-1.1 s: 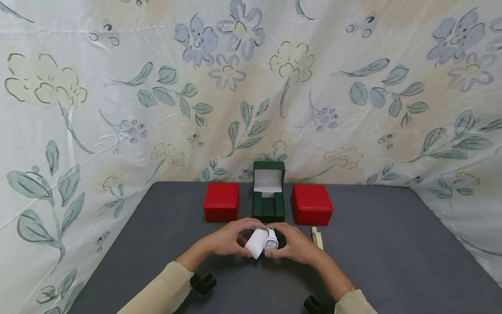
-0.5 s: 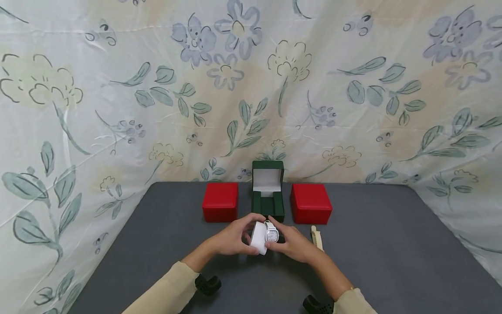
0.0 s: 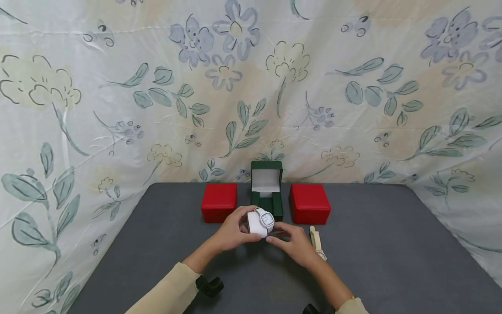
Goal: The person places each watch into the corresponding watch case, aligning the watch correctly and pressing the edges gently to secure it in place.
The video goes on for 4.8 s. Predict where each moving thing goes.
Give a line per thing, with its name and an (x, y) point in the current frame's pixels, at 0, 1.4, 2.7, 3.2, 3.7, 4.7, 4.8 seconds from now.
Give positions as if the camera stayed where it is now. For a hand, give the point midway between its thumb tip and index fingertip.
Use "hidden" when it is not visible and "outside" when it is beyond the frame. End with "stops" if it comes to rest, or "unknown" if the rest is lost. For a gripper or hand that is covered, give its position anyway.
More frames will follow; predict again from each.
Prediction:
white wristwatch: (267, 220) (270, 226) (266, 211) (267, 203) stops
white watch cushion: (257, 224) (265, 225) (265, 214) (266, 205) stops
left hand: (261, 223) (264, 222) (264, 213) (265, 205) stops
right hand: (268, 233) (270, 224) (272, 215) (273, 207) (274, 204) stops

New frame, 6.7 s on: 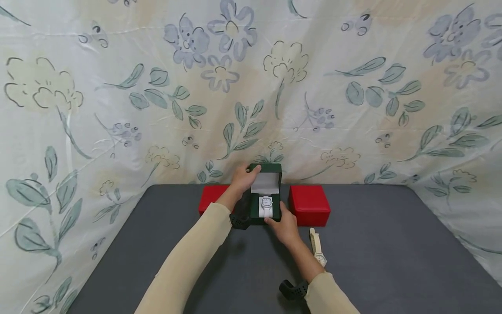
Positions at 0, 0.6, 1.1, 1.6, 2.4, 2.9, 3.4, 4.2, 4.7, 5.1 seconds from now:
green watch case: (266, 195) (265, 197) (265, 200) (265, 202) (265, 206) (263, 207) (271, 207) stops
left hand: (257, 166) (259, 174) (259, 180) (259, 185) (260, 199) (259, 200) (278, 191) (309, 203) (308, 201) (307, 198)
right hand: (275, 210) (278, 202) (285, 195) (284, 194) (283, 203) (283, 200) (303, 185) (326, 200) (322, 208) (324, 208)

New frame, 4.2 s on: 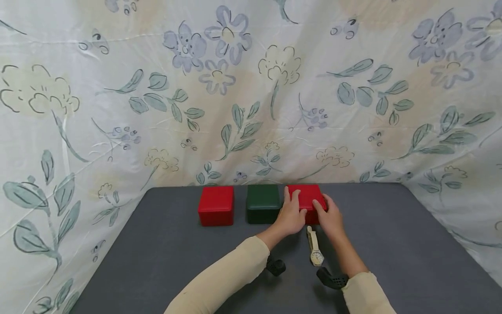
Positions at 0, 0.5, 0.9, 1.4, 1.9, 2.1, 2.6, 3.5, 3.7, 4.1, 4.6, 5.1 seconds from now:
white watch cushion: hidden hidden hidden (306, 207) (306, 207) (306, 207) (306, 207) (309, 205) (308, 205) (308, 203) (310, 197) (304, 201)
left hand: (305, 202) (304, 199) (303, 197) (303, 193) (303, 182) (302, 176) (299, 182) (308, 206) (307, 207) (308, 205) (312, 199) (307, 201)
right hand: (322, 198) (318, 206) stops

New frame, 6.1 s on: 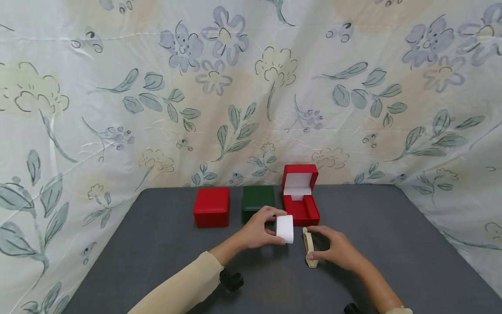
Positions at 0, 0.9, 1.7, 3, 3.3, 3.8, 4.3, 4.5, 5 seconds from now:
white watch cushion: (285, 229) (282, 240) (282, 245) (277, 228) (272, 220) (277, 216) (277, 214) (272, 210) (279, 216)
cream wristwatch: (310, 249) (309, 247) (303, 245) (290, 227) (284, 217) (288, 213) (289, 212) (282, 209) (285, 217)
left hand: (288, 228) (285, 238) (285, 243) (280, 227) (275, 217) (279, 215) (281, 211) (278, 208) (278, 214)
right hand: (309, 242) (310, 247) (306, 233) (292, 217) (289, 229) (293, 229) (294, 227) (291, 225) (288, 217)

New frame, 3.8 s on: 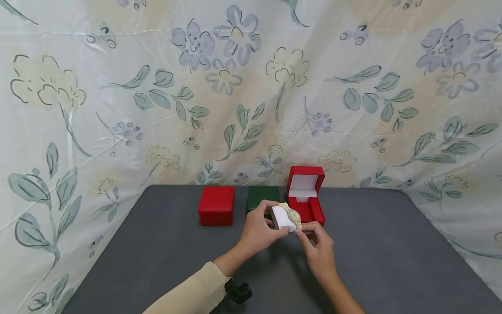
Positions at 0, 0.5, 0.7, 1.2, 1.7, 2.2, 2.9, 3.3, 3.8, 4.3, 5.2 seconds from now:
white watch cushion: (283, 218) (283, 216) (278, 212) (285, 218) (282, 216) (279, 221) (285, 226) (290, 224) (305, 214) (309, 208) (307, 208)
cream wristwatch: (293, 215) (294, 214) (288, 211) (291, 219) (288, 218) (282, 223) (286, 225) (291, 222) (305, 212) (311, 206) (308, 204)
left hand: (285, 217) (287, 213) (284, 210) (284, 216) (282, 215) (278, 219) (286, 227) (289, 223) (302, 214) (309, 209) (307, 208)
right hand: (299, 232) (300, 229) (297, 227) (294, 219) (288, 218) (283, 219) (288, 222) (293, 219) (308, 213) (315, 208) (314, 207)

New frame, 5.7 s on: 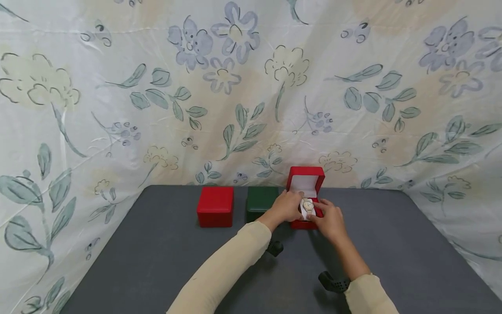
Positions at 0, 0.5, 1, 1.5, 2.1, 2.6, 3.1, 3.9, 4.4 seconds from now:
red watch case: (304, 197) (304, 197) (305, 198) (306, 196) (308, 201) (310, 207) stops
left hand: (306, 209) (305, 208) (295, 180) (299, 169) (302, 181) (304, 190) (305, 195) (306, 206) (304, 215)

